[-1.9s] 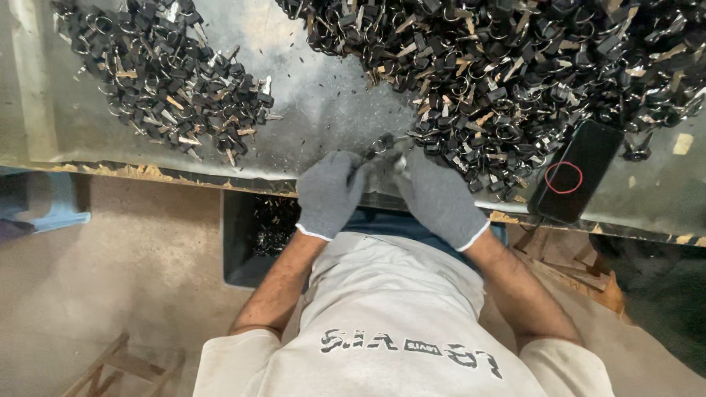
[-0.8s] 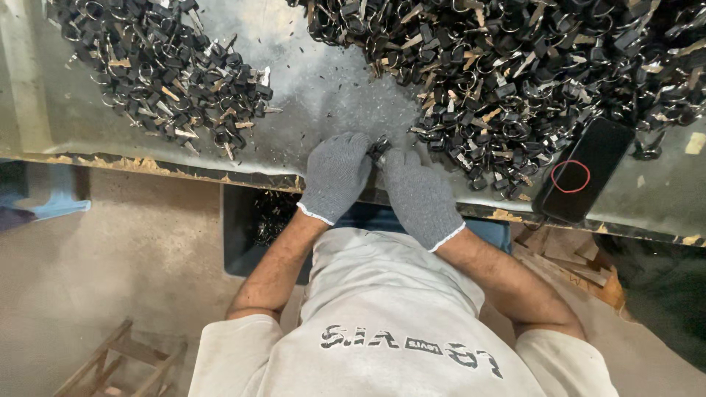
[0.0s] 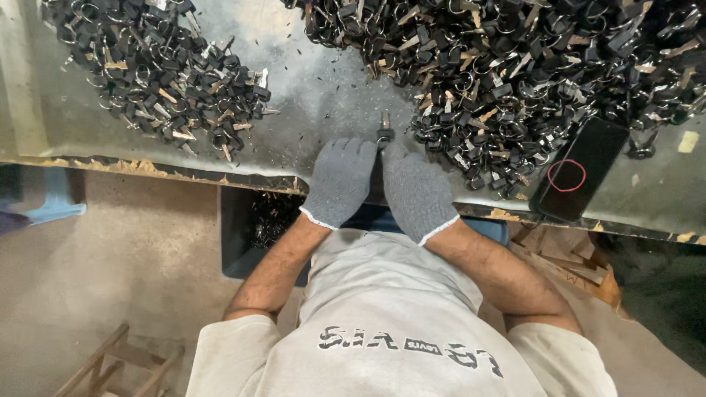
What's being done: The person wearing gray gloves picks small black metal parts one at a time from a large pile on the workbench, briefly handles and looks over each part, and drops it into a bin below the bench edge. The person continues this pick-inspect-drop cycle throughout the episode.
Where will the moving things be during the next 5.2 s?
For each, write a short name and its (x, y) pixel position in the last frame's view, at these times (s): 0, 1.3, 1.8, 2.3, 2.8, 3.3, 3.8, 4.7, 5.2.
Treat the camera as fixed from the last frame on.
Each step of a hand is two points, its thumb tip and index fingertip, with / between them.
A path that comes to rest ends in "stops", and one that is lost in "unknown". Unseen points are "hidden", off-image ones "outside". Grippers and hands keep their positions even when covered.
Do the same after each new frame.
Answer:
black-headed keys on a ring: (384, 137) (379, 137) (382, 154) (383, 147) (274, 103) stops
black-headed keys on a ring: hidden hidden hidden hidden hidden (392, 135) (382, 140) (384, 149) (384, 150)
left hand: (367, 164)/(370, 151) (364, 163)/(372, 145) (371, 165)/(364, 164) (372, 172)/(367, 172) (340, 106)/(327, 96) (381, 157)/(378, 141) (372, 162)/(373, 150) (372, 167)/(368, 162) (376, 170)/(369, 167)
right hand: (395, 168)/(398, 162) (378, 174)/(388, 157) (395, 178)/(408, 169) (375, 179)/(384, 153) (394, 170)/(407, 135) (398, 163)/(414, 159) (396, 162)/(404, 146) (390, 173)/(401, 146) (393, 180)/(405, 161)

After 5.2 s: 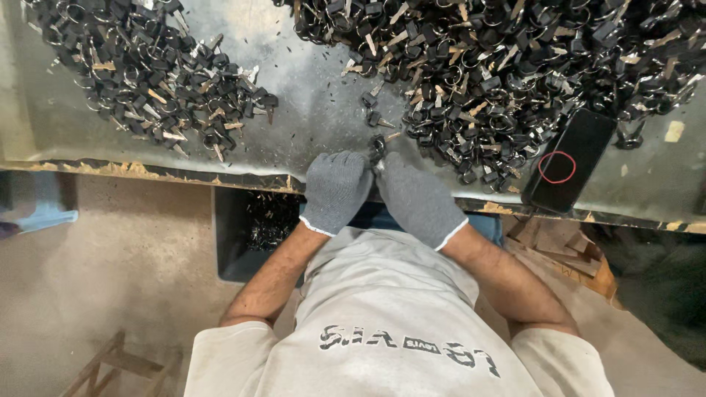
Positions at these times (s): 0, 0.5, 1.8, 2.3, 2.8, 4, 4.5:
black-headed keys on a ring: (374, 119) (364, 112) (371, 139) (374, 132) (371, 157) hidden hidden
black-headed keys on a ring: (370, 100) (370, 100) (370, 100) (370, 100) (370, 100) (382, 131) (377, 130)
left hand: (370, 168)/(362, 165) (372, 140)/(371, 114) (361, 160)/(363, 150) (358, 159)/(362, 134) (364, 170)/(358, 169) (376, 150)/(369, 136) (367, 151)/(359, 143)
right hand: (386, 177)/(398, 158) (391, 180)/(401, 159) (387, 156)/(393, 142) (369, 168)/(383, 146) (380, 181)/(396, 168) (389, 166)/(404, 155) (382, 165)/(396, 127)

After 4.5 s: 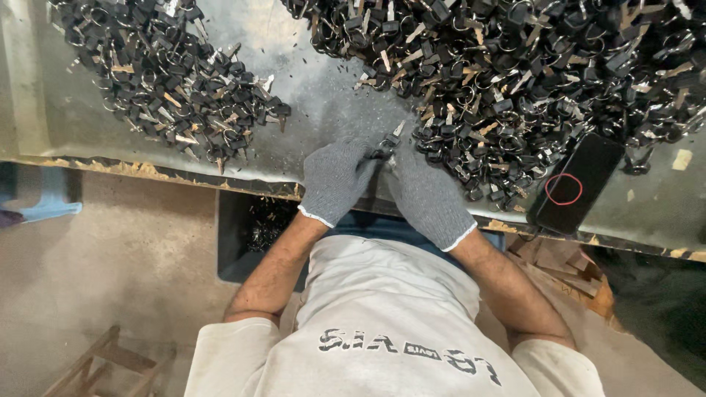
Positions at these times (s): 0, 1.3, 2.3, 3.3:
black-headed keys on a ring: (387, 144) (379, 140) (386, 163) hidden
left hand: (375, 162)/(367, 154) (363, 166)/(371, 142) (374, 172)/(367, 167) (388, 163)/(383, 150)
right hand: (389, 177)/(405, 140) (375, 176)/(388, 156) (396, 183)/(406, 171) (400, 174)/(418, 169)

